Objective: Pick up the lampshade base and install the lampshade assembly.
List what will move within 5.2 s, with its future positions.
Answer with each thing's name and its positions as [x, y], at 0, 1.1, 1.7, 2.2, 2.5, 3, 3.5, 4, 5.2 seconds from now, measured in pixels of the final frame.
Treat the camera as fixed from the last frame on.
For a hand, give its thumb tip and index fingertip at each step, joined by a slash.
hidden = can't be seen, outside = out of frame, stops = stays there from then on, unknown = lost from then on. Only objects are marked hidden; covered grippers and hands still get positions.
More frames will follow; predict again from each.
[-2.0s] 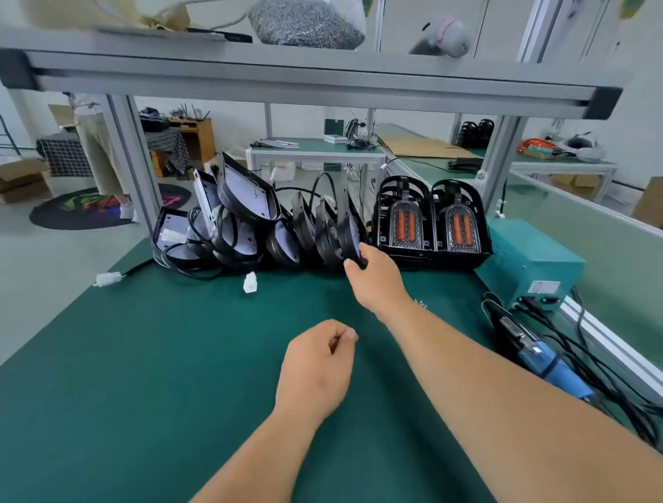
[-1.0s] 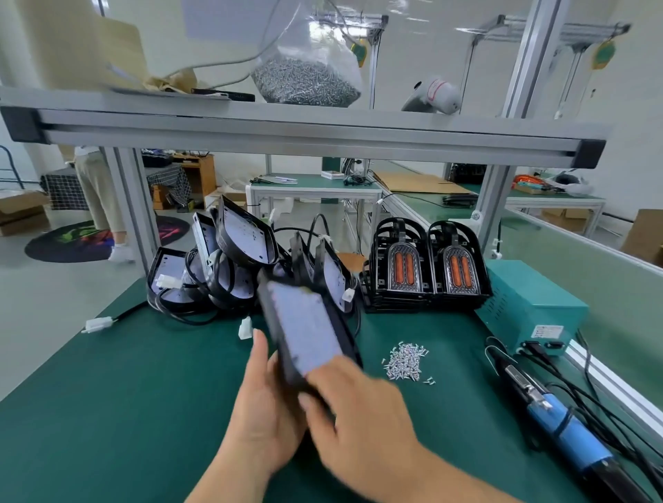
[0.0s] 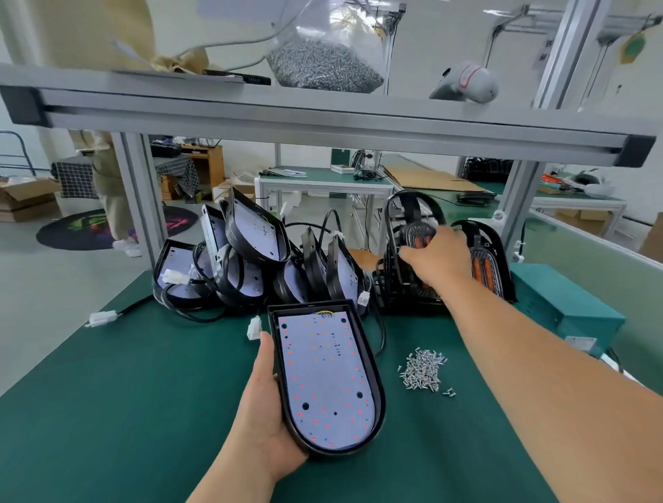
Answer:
black lamp base with white LED board: [326, 378] [339, 396] [346, 392] [337, 372] [348, 366] [347, 386] [359, 429] [335, 444] [358, 451]
black lampshade frame with two orange strips: [417, 241] [339, 364] [343, 365] [329, 351] [331, 351] [331, 376] [341, 413] [320, 422] [355, 417]
left hand: [268, 325]/[330, 339] [327, 363]/[359, 370] [339, 366]/[358, 364] [330, 354]/[336, 341] [276, 329]/[328, 339] [287, 349]/[314, 357] [338, 392]/[339, 384] [283, 345]/[299, 332] [280, 328]/[275, 353]
right hand: [400, 250]/[427, 240] [371, 366]/[304, 361] [388, 360]/[367, 387] [393, 356]/[370, 364] [366, 388]/[373, 357] [388, 403]/[381, 362] [380, 387]/[371, 403] [360, 414]/[361, 424] [505, 340]/[561, 379]

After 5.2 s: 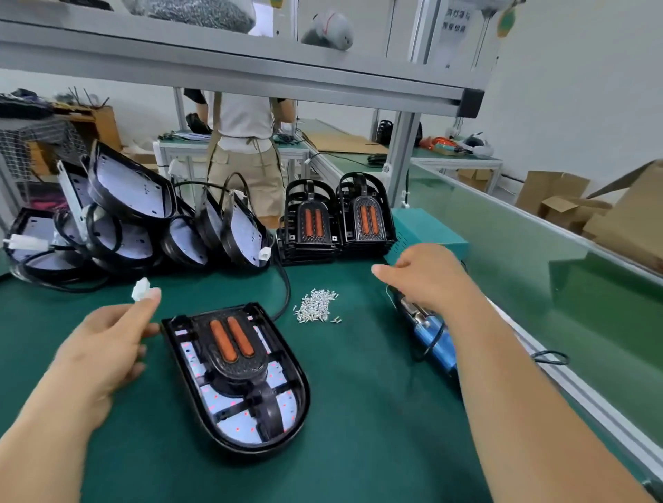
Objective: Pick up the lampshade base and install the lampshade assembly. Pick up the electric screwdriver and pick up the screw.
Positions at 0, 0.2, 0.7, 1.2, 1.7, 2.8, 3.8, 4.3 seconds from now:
blue and black electric screwdriver: [439, 344] [439, 344] [437, 337] [489, 286] [510, 274] [563, 239] [439, 265] [405, 261]
left hand: [153, 278]/[157, 307] [96, 279]/[104, 288] [138, 274]/[140, 268] [355, 298]/[365, 303] [447, 232]/[470, 259] [479, 408]/[482, 399] [410, 251]/[419, 257] [341, 270]/[352, 266]
right hand: [371, 267]/[410, 290] [411, 279]/[451, 295] [419, 351]/[445, 335] [473, 254]/[464, 278] [623, 262]/[460, 261] [584, 197]/[536, 225] [446, 229]/[415, 247] [401, 229]/[388, 237]

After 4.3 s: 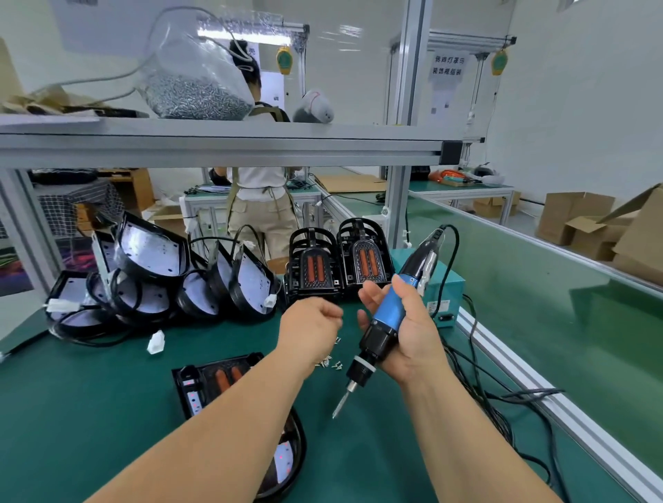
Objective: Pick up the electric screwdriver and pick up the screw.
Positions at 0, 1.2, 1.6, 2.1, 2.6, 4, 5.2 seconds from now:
black lamp base with white LED board: [236, 417] [245, 432] [235, 456] [252, 445] stops
black lampshade frame with two orange strips: [229, 383] [234, 405] [227, 428] [252, 396] stops
blue and black electric screwdriver: [395, 306] [417, 335] [416, 341] [434, 342] [438, 344] [435, 334] [412, 334]
small silver screw: hidden hidden hidden hidden hidden [320, 343] [300, 364]
left hand: [337, 316]/[347, 312] [233, 381]/[208, 351] [238, 404]/[240, 361] [319, 348]/[319, 351] [322, 355]/[322, 360] [312, 345]/[321, 333] [253, 398]/[210, 347]
right hand: [387, 276]/[378, 283] [431, 295]/[421, 308] [432, 305]/[420, 318] [453, 311]/[439, 323] [455, 313]/[442, 327] [454, 300]/[439, 313] [427, 297]/[416, 314]

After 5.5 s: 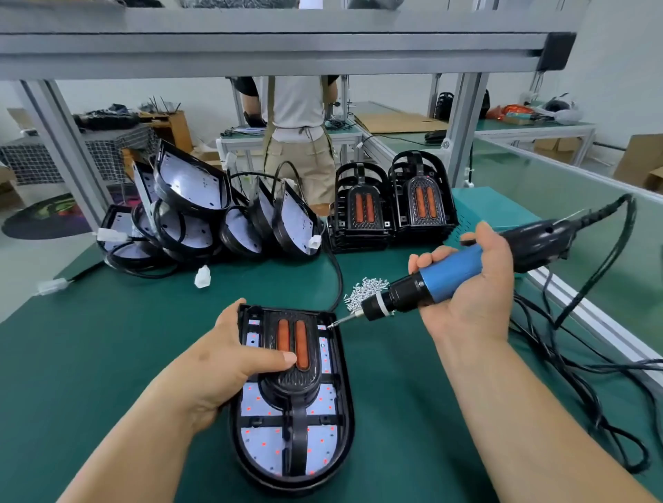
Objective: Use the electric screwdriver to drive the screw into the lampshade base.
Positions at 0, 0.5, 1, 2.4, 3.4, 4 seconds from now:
black lamp base with white LED board: [292, 394] [285, 392] [289, 393] [289, 392] [279, 343] [271, 336]
black lampshade frame with two orange strips: [292, 358] [274, 351] [278, 360] [287, 358] [279, 317] [275, 314]
blue and black electric screwdriver: [453, 273] [422, 260] [367, 231] [373, 235] [474, 276] [502, 285]
small silver screw: [330, 326] [326, 329] [316, 333] [314, 334] hidden hidden
left hand: [299, 370]/[267, 307] [296, 364]/[262, 300] [294, 361]/[261, 296] [296, 357]/[263, 294] [279, 290]/[244, 265] [381, 315]/[386, 306]
right hand: [467, 226]/[458, 248] [426, 208]/[428, 224] [347, 179]/[357, 195] [359, 182]/[369, 200] [492, 234]/[478, 258] [535, 252]/[505, 268]

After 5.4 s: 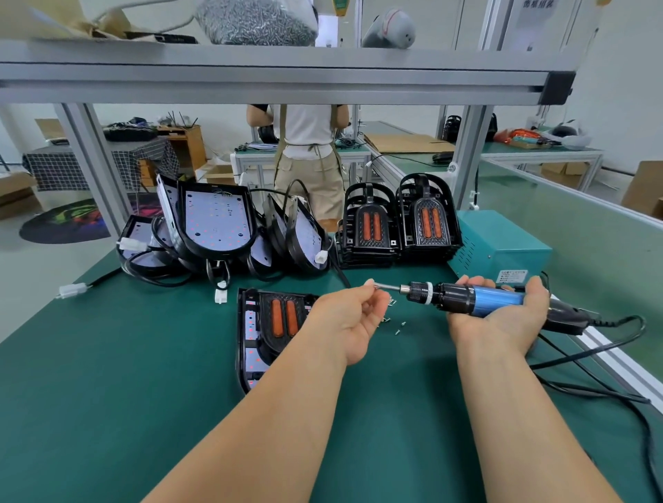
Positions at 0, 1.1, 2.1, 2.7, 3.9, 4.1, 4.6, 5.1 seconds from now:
black lampshade frame with two orange strips: [282, 324] [282, 324] [285, 327] [287, 322] [293, 331] stops
blue and black electric screwdriver: [495, 302] [501, 291] [366, 303] [345, 308] [225, 263] [223, 267] [195, 280] [212, 275]
small silver screw: [373, 284] [381, 297] [274, 363] [265, 369] [252, 369] [252, 369] [245, 372] [246, 372]
left hand: [375, 290]/[380, 292] [383, 289]/[378, 299] [269, 332]/[281, 318] [275, 323]/[284, 304] [281, 337]/[290, 317] stops
right hand: [526, 270]/[501, 286] [533, 252]/[511, 271] [416, 245]/[395, 266] [406, 244]/[384, 265] [263, 197]/[284, 213] [264, 196]/[282, 216] [251, 202]/[270, 221] [261, 201]/[277, 221]

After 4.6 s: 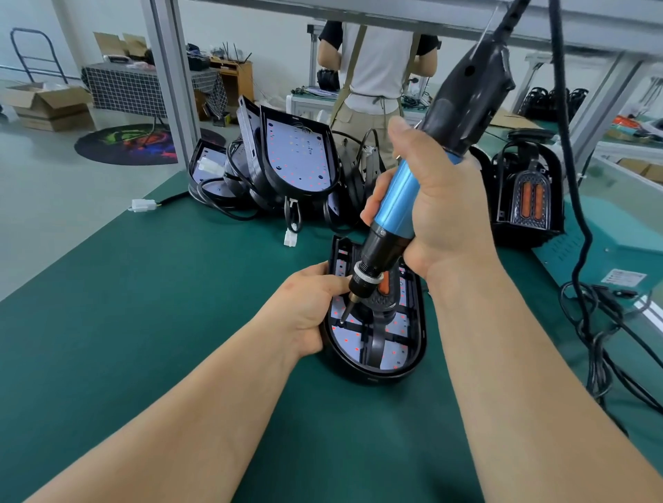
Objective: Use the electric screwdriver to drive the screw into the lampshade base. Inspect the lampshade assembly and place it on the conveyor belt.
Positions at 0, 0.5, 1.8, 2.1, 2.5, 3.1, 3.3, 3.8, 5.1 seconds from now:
black lamp base with white LED board: [374, 310] [374, 310] [368, 306] [355, 300] [341, 272] [339, 298] [353, 301] [414, 277] [346, 239]
black lampshade frame with two orange strips: [381, 290] [381, 290] [371, 281] [362, 275] [340, 238] [348, 275] [363, 286] [424, 279] [347, 219]
blue and black electric screwdriver: [404, 197] [414, 196] [550, 301] [552, 302] [561, 304] [576, 307] stops
left hand: [366, 292]/[372, 276] [360, 291]/[368, 274] [352, 284]/[363, 283] [341, 276]/[362, 279] [327, 263]/[354, 258] [325, 268]/[349, 262] [336, 275]/[360, 255] [417, 253]/[441, 235] [323, 208]/[340, 203]
right hand: [385, 129]/[399, 158] [393, 131]/[406, 159] [524, 269]/[552, 290] [535, 275]/[562, 304] [461, 230]/[471, 266] [439, 212]/[439, 190] [443, 190]/[435, 191] [462, 194]/[459, 207] [417, 243]/[401, 223]

